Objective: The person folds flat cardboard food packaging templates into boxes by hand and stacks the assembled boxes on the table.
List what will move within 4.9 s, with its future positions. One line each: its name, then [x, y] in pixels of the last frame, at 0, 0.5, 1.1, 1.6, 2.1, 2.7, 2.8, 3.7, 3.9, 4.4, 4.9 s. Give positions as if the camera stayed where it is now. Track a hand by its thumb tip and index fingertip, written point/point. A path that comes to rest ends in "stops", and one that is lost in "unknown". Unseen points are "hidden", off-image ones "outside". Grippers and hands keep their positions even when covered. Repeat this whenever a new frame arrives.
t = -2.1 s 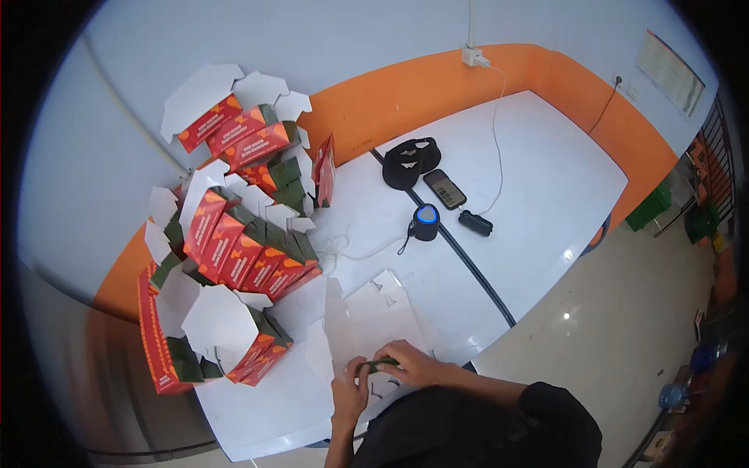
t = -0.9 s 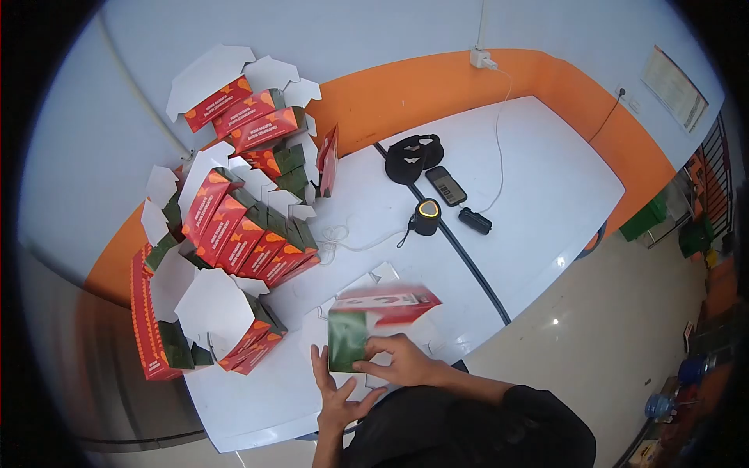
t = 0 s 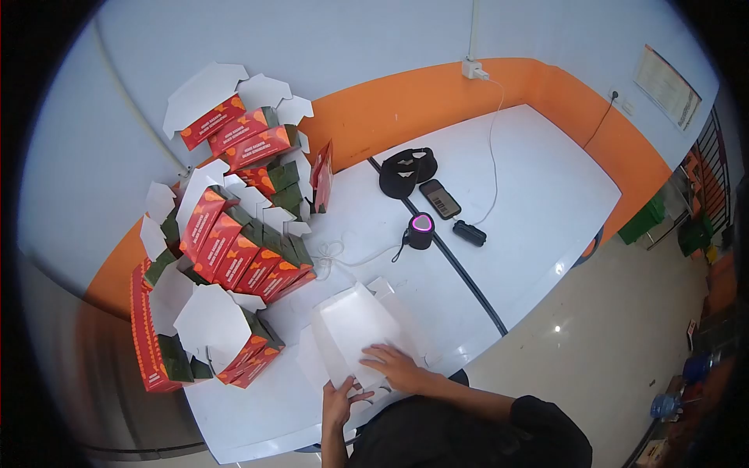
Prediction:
red and green cardboard food box: [363, 333] [373, 327] [372, 330] [375, 334] [357, 355] [339, 349] [329, 349] [210, 330] stops
red and green cardboard food box: hidden hidden hidden hidden [321, 351] [321, 351] [321, 351] [321, 351] [321, 351] [369, 345] [364, 339]
left hand: [352, 376]/[355, 371] [359, 380]/[349, 351] [360, 369]/[361, 364] [352, 373]/[351, 364] [339, 384]/[340, 381] [338, 390]/[332, 383] [340, 388]/[333, 381] [391, 403]/[375, 373] [397, 393]/[389, 363] [391, 382]/[391, 376] [369, 370]/[370, 366]
right hand: [382, 376]/[363, 362] [386, 365]/[374, 357] [369, 361]/[364, 352] [360, 361]/[345, 341] [359, 365]/[347, 352] [348, 393]/[328, 368] [346, 404]/[322, 359] [347, 368]/[331, 337] [417, 375]/[411, 338] [427, 371]/[419, 354] [423, 352]/[418, 342]

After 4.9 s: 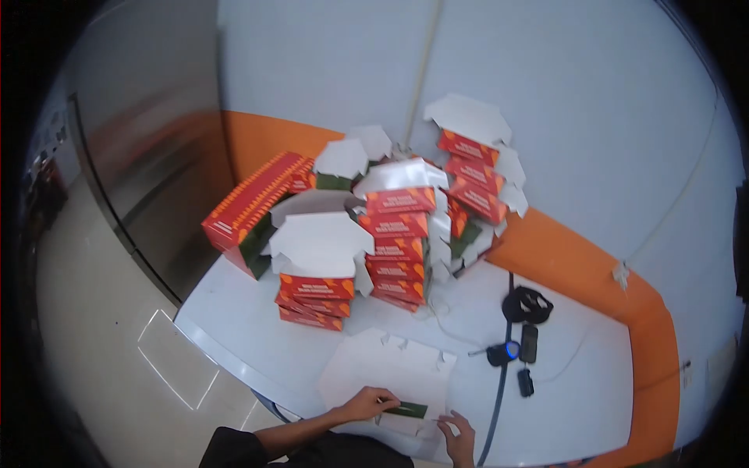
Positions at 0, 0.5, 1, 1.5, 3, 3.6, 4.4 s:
red and green cardboard food box: [392, 380] [384, 383] [380, 382] [386, 375] [424, 398] [408, 374] [422, 387]
left hand: [397, 405]/[398, 402] [401, 407]/[403, 404] [396, 423]/[397, 418] [388, 395]/[396, 382] [402, 405]/[403, 390] [381, 412]/[383, 391] [400, 404]/[401, 401]
right hand: [439, 427]/[444, 417] [427, 409]/[432, 400] [425, 405]/[426, 397] [425, 416]/[425, 410] [451, 393]/[446, 378] [411, 419]/[409, 405] [413, 412]/[412, 405]

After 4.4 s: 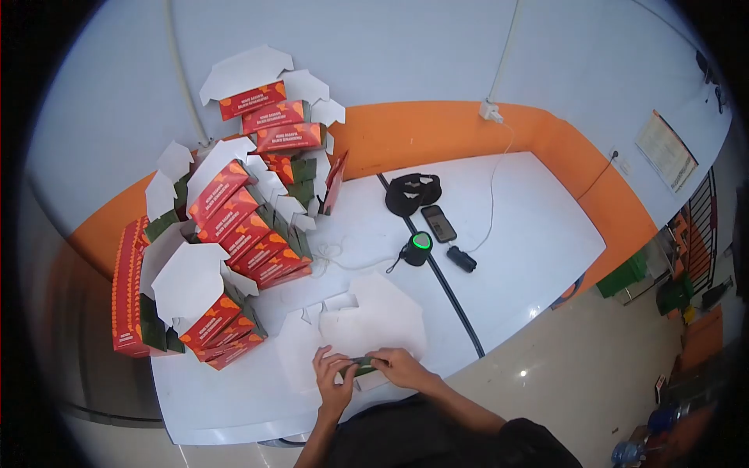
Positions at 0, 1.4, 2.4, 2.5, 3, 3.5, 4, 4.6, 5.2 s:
red and green cardboard food box: [372, 330] [345, 333] [353, 328] [353, 329] [328, 321] [243, 234] [189, 294] stops
red and green cardboard food box: [298, 345] [298, 345] [298, 345] [298, 345] [298, 345] [298, 345] [298, 345] [315, 355] [286, 381]
left hand: [354, 367]/[351, 365] [338, 375]/[334, 370] [347, 368]/[344, 365] [349, 372]/[346, 367] [345, 364]/[343, 357] [351, 400]/[337, 367] [373, 388]/[378, 374] [364, 366]/[365, 363] [363, 359]/[363, 355]
right hand: [372, 364]/[367, 358] [349, 361]/[344, 354] [358, 354]/[355, 347] [359, 355]/[355, 348] [347, 388]/[344, 330] [248, 297]/[259, 215] [355, 356]/[347, 320] [407, 374]/[406, 349] [382, 356]/[374, 345]

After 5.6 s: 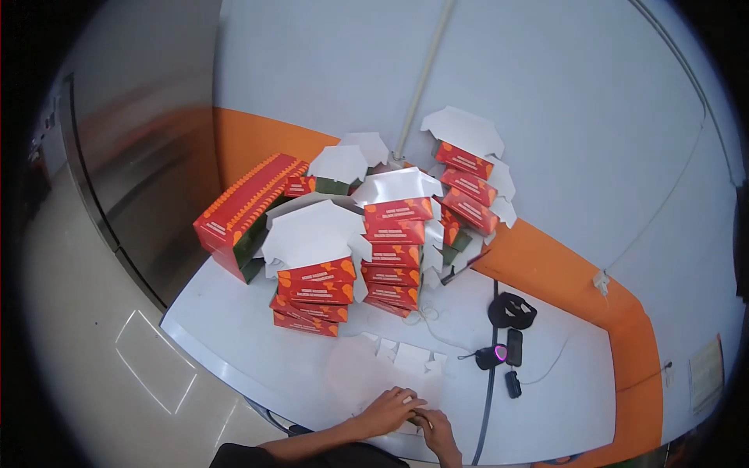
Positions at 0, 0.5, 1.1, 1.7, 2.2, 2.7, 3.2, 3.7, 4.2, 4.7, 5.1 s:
red and green cardboard food box: [377, 377] [399, 372] [422, 375] [436, 398] [432, 382] [419, 380] [415, 379] [419, 376] [401, 388] [411, 376] [353, 231]
left hand: [416, 412]/[421, 402] [395, 396]/[402, 382] [408, 399]/[414, 392] [416, 407]/[420, 370] [399, 409]/[405, 388] [387, 398]/[388, 377] [400, 390]/[403, 382] [397, 400]/[394, 395] [396, 413]/[392, 410] [406, 404]/[405, 400] [372, 274]/[374, 274]
right hand: [418, 424]/[415, 413] [417, 410]/[416, 400] [413, 406]/[413, 399] [477, 395]/[471, 384] [399, 416]/[404, 385] [415, 409]/[411, 404] [419, 402]/[413, 397] [419, 402]/[419, 384] [417, 402]/[417, 394] [426, 398]/[420, 391] [441, 394]/[459, 374]

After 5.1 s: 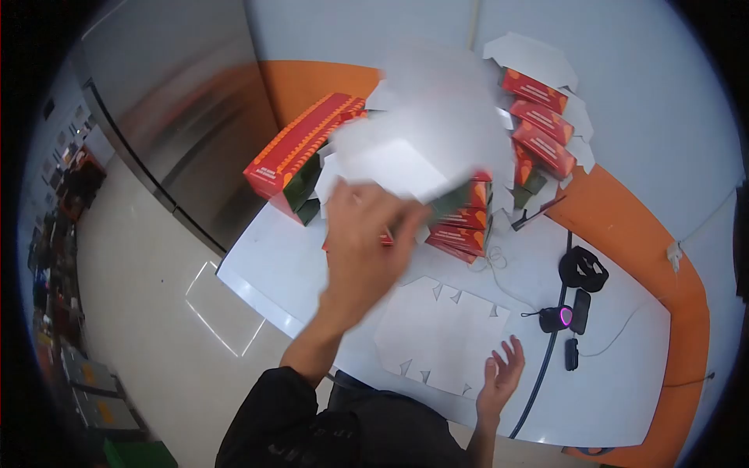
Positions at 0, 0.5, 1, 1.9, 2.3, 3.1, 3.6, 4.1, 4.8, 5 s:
red and green cardboard food box: [404, 164] [361, 178] stops
red and green cardboard food box: [442, 337] [442, 337] [442, 337] [435, 326] [450, 332] [459, 334] [454, 330] [470, 336] [492, 368] [475, 357]
left hand: [412, 212]/[413, 211] [406, 228]/[406, 202] [406, 379]/[422, 356] [416, 385]/[422, 381] [451, 353]/[458, 346] [454, 364]/[463, 354] [445, 346]/[445, 340] [460, 366]/[459, 360] [457, 376]/[464, 352] [446, 364]/[450, 346]
right hand: [492, 360]/[516, 340] [454, 378]/[482, 354] [461, 398]/[475, 381] [481, 372]/[480, 368] [467, 368]/[465, 366] [467, 371]/[465, 367] [484, 374]/[493, 363] [471, 367]/[478, 357] [515, 386]/[520, 361] [440, 385]/[474, 346]

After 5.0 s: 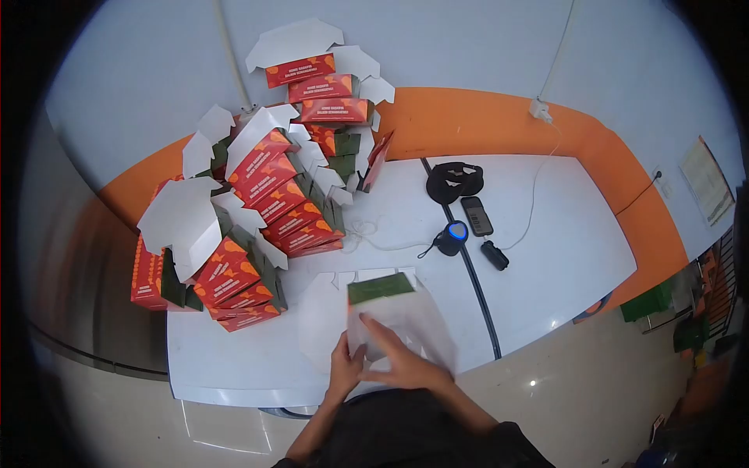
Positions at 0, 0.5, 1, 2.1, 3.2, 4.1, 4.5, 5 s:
red and green cardboard food box: [396, 322] [370, 317] [387, 322] [373, 327] [368, 306] [245, 109] [248, 129] [248, 129]
red and green cardboard food box: [322, 316] [322, 316] [322, 316] [322, 316] [322, 316] [322, 316] [322, 316] [377, 320]
left hand: [367, 346]/[360, 330] [359, 368]/[356, 346] [369, 357]/[367, 339] [343, 337]/[341, 336] [365, 342]/[360, 337] [372, 384]/[373, 355] [373, 367]/[376, 359] [365, 329]/[366, 329]
right hand: [365, 370]/[364, 320] [394, 361]/[379, 351] [386, 354]/[379, 343] [428, 329]/[425, 319] [374, 359]/[366, 326] [248, 108]/[276, 56] [405, 318]/[402, 285] [417, 356]/[423, 337]

